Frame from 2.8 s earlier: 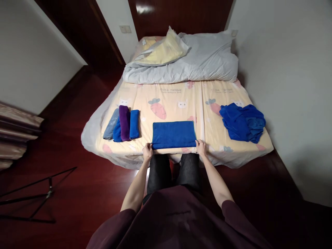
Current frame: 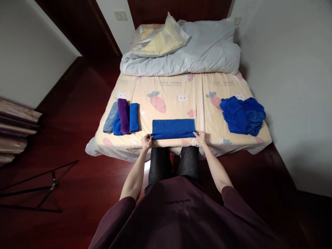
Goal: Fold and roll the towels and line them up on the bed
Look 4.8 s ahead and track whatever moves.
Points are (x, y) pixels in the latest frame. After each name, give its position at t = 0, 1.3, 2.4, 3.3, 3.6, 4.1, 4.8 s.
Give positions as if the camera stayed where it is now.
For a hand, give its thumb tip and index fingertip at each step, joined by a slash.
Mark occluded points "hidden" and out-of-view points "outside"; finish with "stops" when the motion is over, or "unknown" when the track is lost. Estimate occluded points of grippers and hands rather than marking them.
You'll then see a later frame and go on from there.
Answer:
left hand: (153, 136)/(152, 137) (154, 138)/(153, 133) (153, 143)/(159, 138) (153, 141)/(155, 138) (154, 140)/(153, 139) (153, 138)/(152, 139) (151, 137)/(150, 136)
right hand: (192, 131)/(196, 136) (191, 137)/(190, 132) (194, 142)/(189, 137) (193, 141)/(190, 137) (193, 139)/(192, 137) (193, 136)/(194, 136) (194, 135)/(195, 136)

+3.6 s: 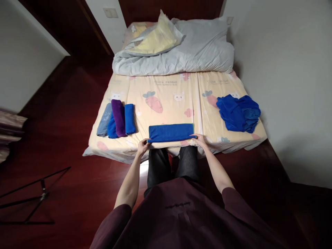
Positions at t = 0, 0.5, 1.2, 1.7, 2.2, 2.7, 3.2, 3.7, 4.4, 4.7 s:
left hand: (151, 141)/(151, 140) (151, 139)/(150, 140) (149, 138)/(147, 137) (148, 138)/(148, 137) (150, 140)/(151, 136) (155, 141)/(158, 134) (152, 143)/(157, 139) (150, 141)/(151, 137) (149, 135)/(148, 135) (149, 134)/(148, 135)
right hand: (192, 138)/(190, 136) (191, 136)/(192, 136) (192, 134)/(193, 135) (191, 134)/(193, 134) (192, 136)/(190, 133) (187, 139)/(183, 134) (190, 140)/(184, 137) (189, 138)/(189, 135) (190, 132)/(192, 134) (189, 131)/(192, 134)

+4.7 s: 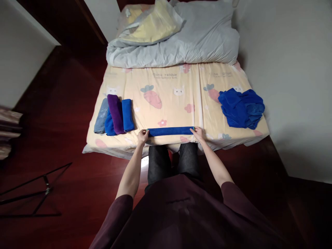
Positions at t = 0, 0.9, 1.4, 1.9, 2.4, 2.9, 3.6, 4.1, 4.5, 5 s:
blue towel with green trim: (171, 131) (171, 130) (170, 130) (173, 129) (164, 117) (128, 113) (122, 117) (120, 116) (120, 114) (128, 117)
left hand: (148, 130)/(147, 131) (158, 137)/(156, 131) unknown
right hand: (190, 128)/(193, 130) (183, 133)/(180, 128) (187, 133)/(185, 127) (187, 135)/(184, 127) (167, 131)/(168, 125) unknown

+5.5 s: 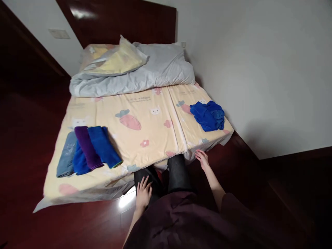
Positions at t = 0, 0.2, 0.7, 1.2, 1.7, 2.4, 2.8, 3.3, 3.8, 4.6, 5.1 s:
plain royal blue towel: hidden hidden (207, 112) (205, 117) (204, 123) (169, 151) (167, 158) (159, 182) (145, 200) (159, 165) (161, 150)
left hand: (148, 185)/(150, 180) (150, 193)/(152, 188) (152, 191)/(153, 187) (152, 190)/(153, 187) (159, 179)/(158, 177) (154, 172)/(154, 170) (152, 192)/(154, 185) (141, 226)/(144, 216) outside (68, 192)/(81, 186) (49, 185)/(59, 181)
right hand: (197, 151)/(197, 150) (201, 138)/(202, 136) (201, 117)/(202, 113) unknown

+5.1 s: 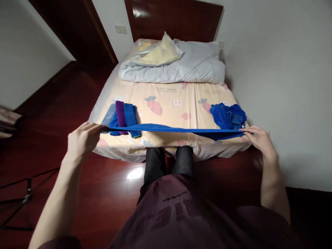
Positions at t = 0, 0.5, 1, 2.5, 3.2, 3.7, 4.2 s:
plain royal blue towel: (175, 130) (183, 140) (181, 105) (180, 125) (178, 125) (179, 122) (179, 122)
left hand: (102, 126)/(106, 127) (126, 122)/(125, 123) (125, 101)/(128, 100) (143, 142)/(145, 143) (144, 132)/(144, 128) (162, 127)/(160, 121) (161, 128)/(159, 121)
right hand: (243, 132)/(239, 130) (238, 122)/(236, 121) (233, 108)/(231, 105) (217, 140)/(213, 138) (211, 137)/(210, 134) (171, 127)/(170, 121) (184, 127)/(185, 122)

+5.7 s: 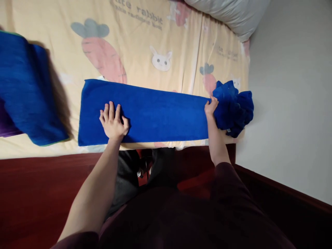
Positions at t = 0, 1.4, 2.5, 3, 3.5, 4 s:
left hand: (126, 118)/(121, 104) (177, 121)/(175, 111) (117, 99)/(109, 86) (113, 91)/(100, 78) (113, 114)/(102, 97) (120, 173)/(119, 163)
right hand: (208, 99)/(209, 96) (204, 105)/(207, 98) (204, 105)/(207, 98) (205, 105)/(207, 99) (201, 115)/(204, 106) (164, 165)/(162, 157)

